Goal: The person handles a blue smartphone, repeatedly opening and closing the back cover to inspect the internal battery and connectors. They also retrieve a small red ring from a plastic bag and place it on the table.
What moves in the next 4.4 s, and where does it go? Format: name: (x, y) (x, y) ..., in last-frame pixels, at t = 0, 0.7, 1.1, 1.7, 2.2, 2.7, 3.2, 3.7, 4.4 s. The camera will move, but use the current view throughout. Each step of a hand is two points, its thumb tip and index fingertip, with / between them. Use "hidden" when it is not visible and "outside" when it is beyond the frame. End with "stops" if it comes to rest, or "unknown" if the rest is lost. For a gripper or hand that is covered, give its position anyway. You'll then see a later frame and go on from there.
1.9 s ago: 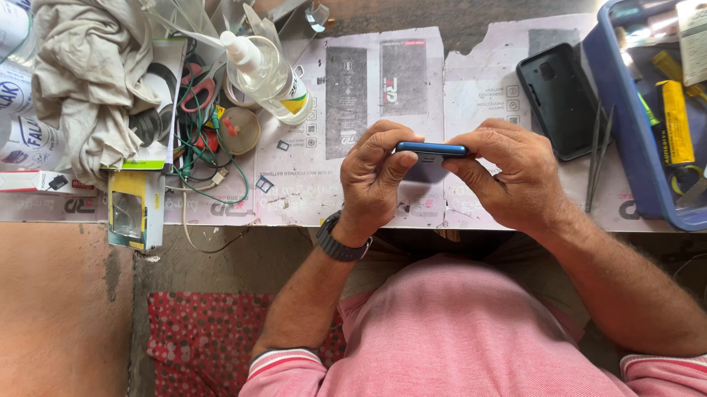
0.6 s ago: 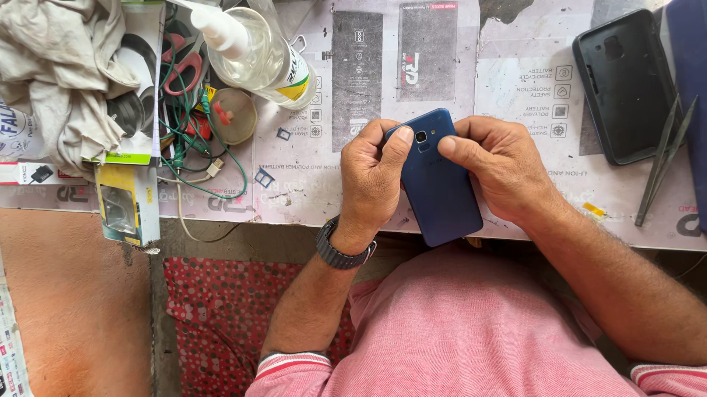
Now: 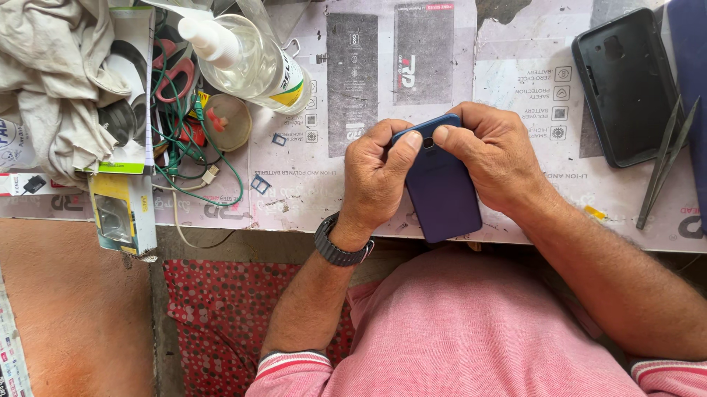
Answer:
blue smartphone: (437, 180) (434, 182) (432, 180) (430, 175) (435, 184) (430, 199) (404, 176) stops
left hand: (415, 136)/(421, 143) (407, 130)/(413, 143) (413, 133)/(414, 144) (437, 188)/(420, 167) (439, 197)/(431, 177) (393, 212)/(415, 143) (318, 164)/(395, 111) (330, 175)/(401, 123) (327, 164)/(394, 134)
right hand: (440, 132)/(433, 137) (445, 135)/(429, 135) (438, 148)/(430, 145) (446, 186)/(445, 150) (454, 193)/(453, 164) (459, 201)/(440, 189) (427, 233)/(439, 185) (426, 220)/(446, 166) (428, 219)/(455, 173)

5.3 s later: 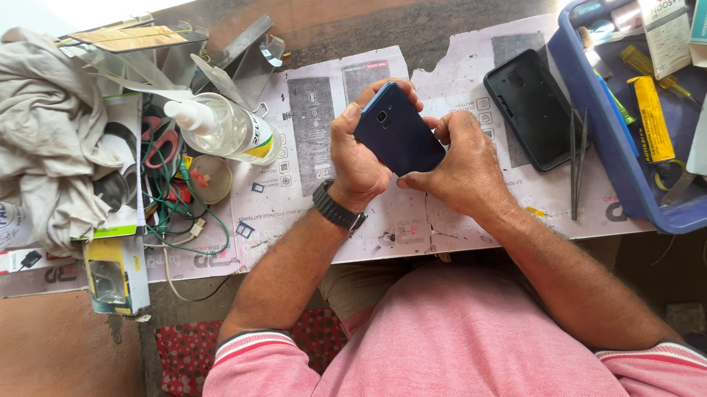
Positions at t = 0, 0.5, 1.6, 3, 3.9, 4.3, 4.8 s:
blue smartphone: (398, 132) (392, 127) (396, 117) (402, 117) (390, 136) (391, 144) (387, 150)
left hand: (351, 107)/(400, 86) (340, 95)/(386, 85) (328, 91)/(369, 71) (329, 87)/(371, 67) (338, 84)/(362, 100) (353, 118)/(374, 114) (350, 128)/(370, 125)
right hand: (399, 186)/(439, 138) (405, 179)/(431, 125) (414, 168)/(440, 115) (413, 167)/(440, 110) (402, 179)/(418, 123) (403, 184)/(415, 129) (403, 190)/(411, 135)

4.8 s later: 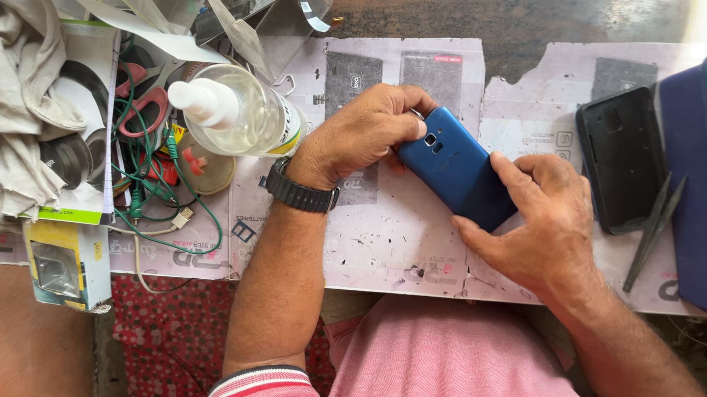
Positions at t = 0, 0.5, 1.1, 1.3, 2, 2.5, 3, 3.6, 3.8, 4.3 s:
blue smartphone: (457, 169) (454, 169) (453, 169) (453, 171) (451, 172) (451, 172) (451, 173) (476, 183) stops
left hand: (417, 128)/(441, 123) (413, 131)/(436, 126) (412, 136)/(432, 124) (412, 136)/(434, 125) (413, 140)/(428, 132) (426, 130)/(427, 134) (424, 121)/(423, 138) (437, 166)/(448, 146) (440, 165)/(453, 145) (454, 153)/(461, 138)
right hand: (462, 222)/(496, 157) (464, 224)/(492, 157) (461, 226)/(490, 161) (462, 226)/(490, 161) (459, 230)/(486, 165) (460, 232)/(483, 166) (460, 233)/(485, 165) (469, 214)/(488, 186) (474, 209)/(488, 189) (478, 199)/(492, 184)

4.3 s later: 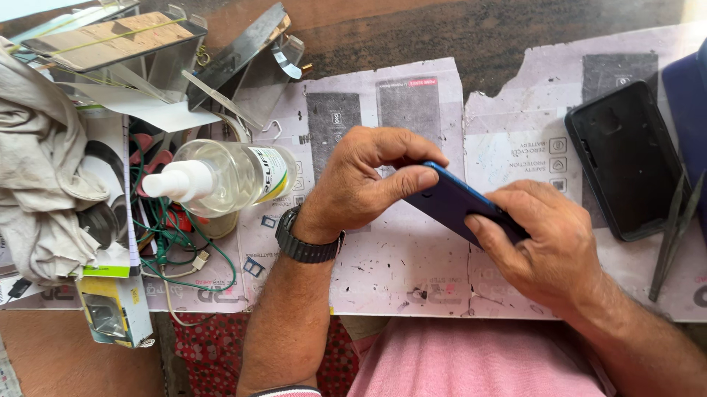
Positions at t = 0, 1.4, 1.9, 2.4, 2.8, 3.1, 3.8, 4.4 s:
blue smartphone: (458, 206) (464, 210) (470, 218) (475, 221) (475, 225) (475, 224) (469, 186) (458, 145)
left hand: (434, 180)/(442, 163) (436, 158)/(431, 180) (450, 163)/(442, 184) (448, 161)/(444, 183) (455, 164)/(444, 187) (454, 164)/(446, 187) (455, 149)/(448, 175) (447, 136)/(439, 163)
right hand: (470, 219)/(484, 202) (485, 165)/(466, 178) (471, 163)/(460, 168) (474, 163)/(464, 168) (471, 163)/(460, 176) (483, 151)/(469, 175) (494, 130)/(475, 144) (480, 159)/(460, 152)

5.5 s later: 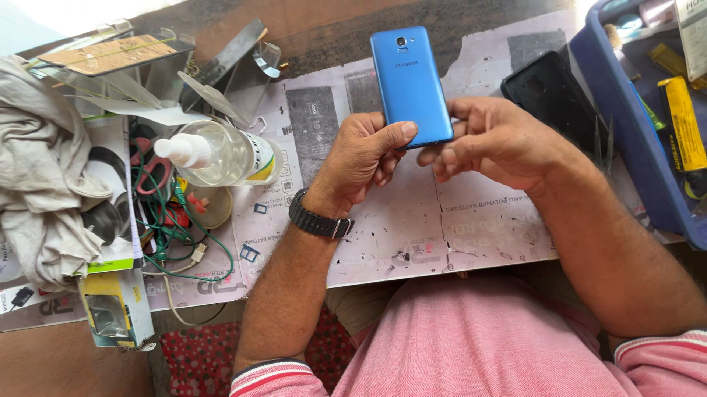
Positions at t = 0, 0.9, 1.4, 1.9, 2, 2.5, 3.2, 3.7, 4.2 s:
blue smartphone: (411, 87) (396, 83) (405, 75) (411, 113) (415, 124) (511, 183) (624, 190) stops
left hand: (408, 125)/(401, 147) (398, 118)/(391, 141) (408, 130)/(406, 146) (387, 118)/(399, 118) (388, 120)/(400, 121) (401, 135)/(381, 149) (340, 107)/(321, 105) (521, 175)/(481, 185) (513, 164)/(511, 156)
right hand: (448, 153)/(425, 128) (486, 94)/(481, 101) (427, 143)/(421, 136) (447, 156)/(424, 154) (449, 178)/(425, 171) (562, 343)/(553, 331) (595, 285)/(589, 282) (553, 207)/(551, 210) (613, 147)/(611, 148)

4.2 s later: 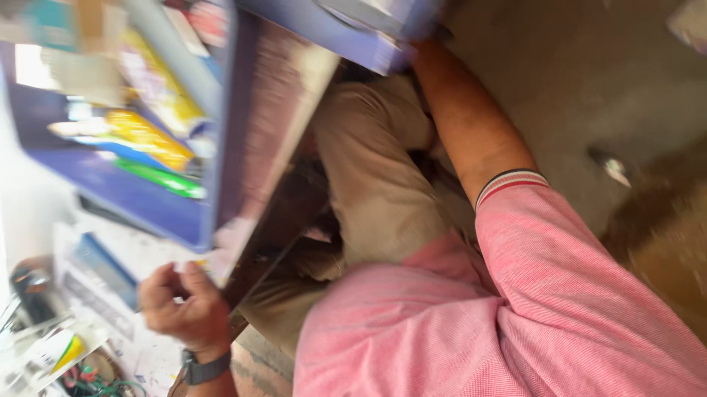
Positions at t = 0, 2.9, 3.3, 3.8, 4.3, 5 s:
left hand: (187, 264)/(175, 268) (192, 272)/(191, 273) (197, 281)/(187, 283) (177, 292)/(185, 292) (122, 325)/(118, 326) (217, 310)/(206, 308)

